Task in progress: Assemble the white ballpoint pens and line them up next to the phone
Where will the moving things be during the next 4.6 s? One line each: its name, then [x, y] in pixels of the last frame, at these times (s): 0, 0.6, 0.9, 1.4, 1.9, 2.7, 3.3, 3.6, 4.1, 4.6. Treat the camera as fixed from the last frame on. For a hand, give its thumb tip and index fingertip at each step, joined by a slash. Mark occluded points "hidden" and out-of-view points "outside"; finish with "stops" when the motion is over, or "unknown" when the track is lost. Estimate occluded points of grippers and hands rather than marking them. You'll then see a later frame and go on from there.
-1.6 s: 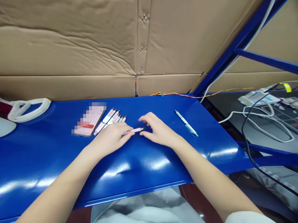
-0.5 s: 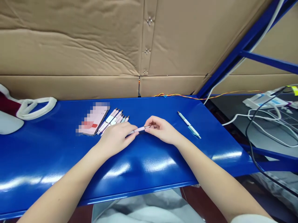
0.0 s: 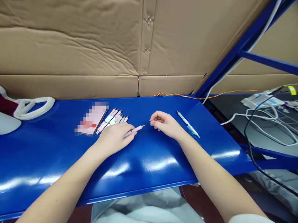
white pen with pink grip: [131, 131] [126, 145] [126, 145] [126, 145] [132, 126] [131, 124] [133, 126] [132, 125] [128, 123] [130, 125]
small metal pen tip: [152, 121] [142, 132] [142, 133] [144, 137] [148, 129] [148, 129] [148, 129] [148, 129] [148, 129] [148, 124]
left hand: [135, 133]/[135, 132] [140, 134]/[137, 132] [141, 135]/[139, 135] [135, 137]/[126, 136] [130, 128]/[130, 128] [130, 126]/[129, 124] [132, 128]/[132, 127] [131, 126]/[130, 125] [127, 125]/[128, 122] [129, 127]/[129, 126]
right hand: [151, 123]/[152, 122] [143, 131]/[144, 133] [148, 130]/[147, 130] [147, 136]/[143, 135] [156, 119]/[155, 119] [152, 122]/[150, 121] [148, 125]/[146, 123] [149, 129]/[146, 118] [152, 129]/[147, 125] [149, 125]/[147, 125]

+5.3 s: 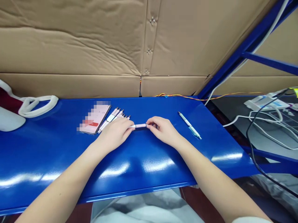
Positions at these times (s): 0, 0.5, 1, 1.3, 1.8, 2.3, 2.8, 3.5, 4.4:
white pen with pink grip: [135, 126] [137, 127] [137, 126] [137, 126] [140, 126] [125, 130] hidden hidden hidden
white pen with light blue grip: [190, 125] [190, 125] [190, 125] [190, 125] [190, 125] [188, 124] [141, 127] [138, 127] [138, 132]
small metal pen tip: [148, 125] [150, 125] hidden hidden hidden [130, 116] hidden hidden hidden
left hand: [134, 128]/[134, 127] [135, 128]/[135, 127] [135, 128]/[135, 128] [136, 128]/[135, 127] [138, 129]/[136, 129] [128, 127]/[124, 127] [139, 129]/[135, 123] [138, 129]/[136, 127] [138, 132]/[137, 132]
right hand: [149, 126]/[147, 126] [147, 127]/[148, 124] [148, 123]/[150, 128] [149, 123]/[150, 127] [149, 121]/[152, 129] [179, 115]/[183, 114] [154, 119]/[158, 118] [147, 121]/[151, 131] [147, 133]/[149, 138]

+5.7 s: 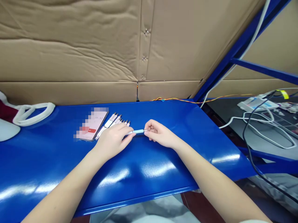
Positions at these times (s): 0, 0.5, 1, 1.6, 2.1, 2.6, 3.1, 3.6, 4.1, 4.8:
white pen with light blue grip: [132, 133] [133, 134] [132, 133] [132, 133] [131, 139] [134, 141] [134, 141] [132, 135] [133, 132] [133, 132]
small metal pen tip: [146, 131] [147, 131] [146, 130] [150, 127] [150, 126] [143, 137] [149, 143] stops
left hand: [133, 134]/[133, 133] [134, 135]/[134, 134] [134, 136]/[134, 132] [132, 135]/[133, 133] [134, 139]/[130, 141] [140, 139]/[139, 140] [140, 141]/[133, 138] [132, 137]/[129, 138] [133, 134]/[131, 132] [133, 134]/[131, 133]
right hand: [144, 131]/[146, 132] [144, 134]/[146, 133] [144, 132]/[144, 131] [149, 129]/[150, 128] [150, 128]/[150, 128] [146, 135]/[147, 137] [151, 141]/[147, 137] [149, 134]/[148, 137] [154, 126]/[153, 128] [153, 127]/[152, 128]

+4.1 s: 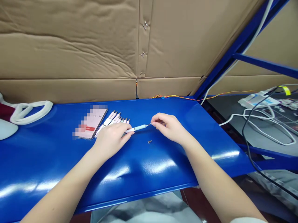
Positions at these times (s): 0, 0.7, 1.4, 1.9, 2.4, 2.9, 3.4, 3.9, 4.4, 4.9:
small metal pen tip: [149, 142] [149, 142] [149, 142] [149, 142] [146, 143] [150, 124] [147, 126] [148, 126] [149, 126] hidden
right hand: [154, 123]/[152, 125] [152, 124]/[151, 126] [150, 125]/[150, 124] [151, 141]/[149, 134] [150, 145]/[146, 140] [150, 127]/[150, 125] [148, 128]/[147, 127] [148, 122]/[150, 130] [147, 129]/[148, 127] [149, 125]/[150, 131]

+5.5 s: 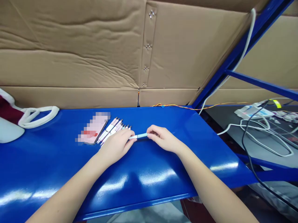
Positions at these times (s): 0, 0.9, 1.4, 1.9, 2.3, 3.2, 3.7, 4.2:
white pen with light blue grip: [136, 137] [140, 134] [136, 144] [133, 142] [137, 146] [170, 130] [138, 137] [135, 139]
small metal pen tip: hidden hidden [145, 129] [142, 128] [148, 124] [161, 115] hidden hidden
left hand: [135, 139]/[135, 137] [135, 139]/[132, 139] [137, 140]/[129, 137] [130, 135]/[124, 122] [141, 147]/[135, 144] [132, 137]/[128, 138] [136, 140]/[138, 135] [134, 140]/[136, 142]
right hand: [148, 135]/[148, 136] [153, 125]/[155, 132] [147, 130]/[147, 126] [134, 147]/[134, 139] [144, 137]/[137, 134] [163, 124]/[165, 126] [146, 130]/[152, 140] [144, 136]/[145, 140]

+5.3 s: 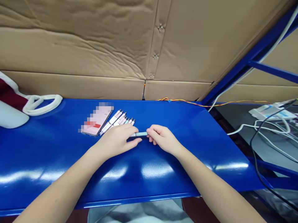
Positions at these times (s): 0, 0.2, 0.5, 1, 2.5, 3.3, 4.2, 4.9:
white pen with light blue grip: [135, 134] [134, 134] [134, 132] [139, 133] [128, 129] [131, 131] [134, 134] [132, 132]
left hand: [138, 138]/[137, 134] [136, 136]/[136, 135] [136, 135]/[136, 134] [139, 137]/[140, 137] [129, 130]/[129, 129] [130, 133]/[132, 132] [134, 135]/[135, 135] [132, 133]/[134, 132]
right hand: [147, 130]/[149, 137] [147, 133]/[149, 133] [151, 131]/[153, 129] [142, 137]/[147, 132] [150, 132]/[149, 133] [151, 129]/[149, 131] [150, 132]/[147, 134] [157, 134]/[156, 136]

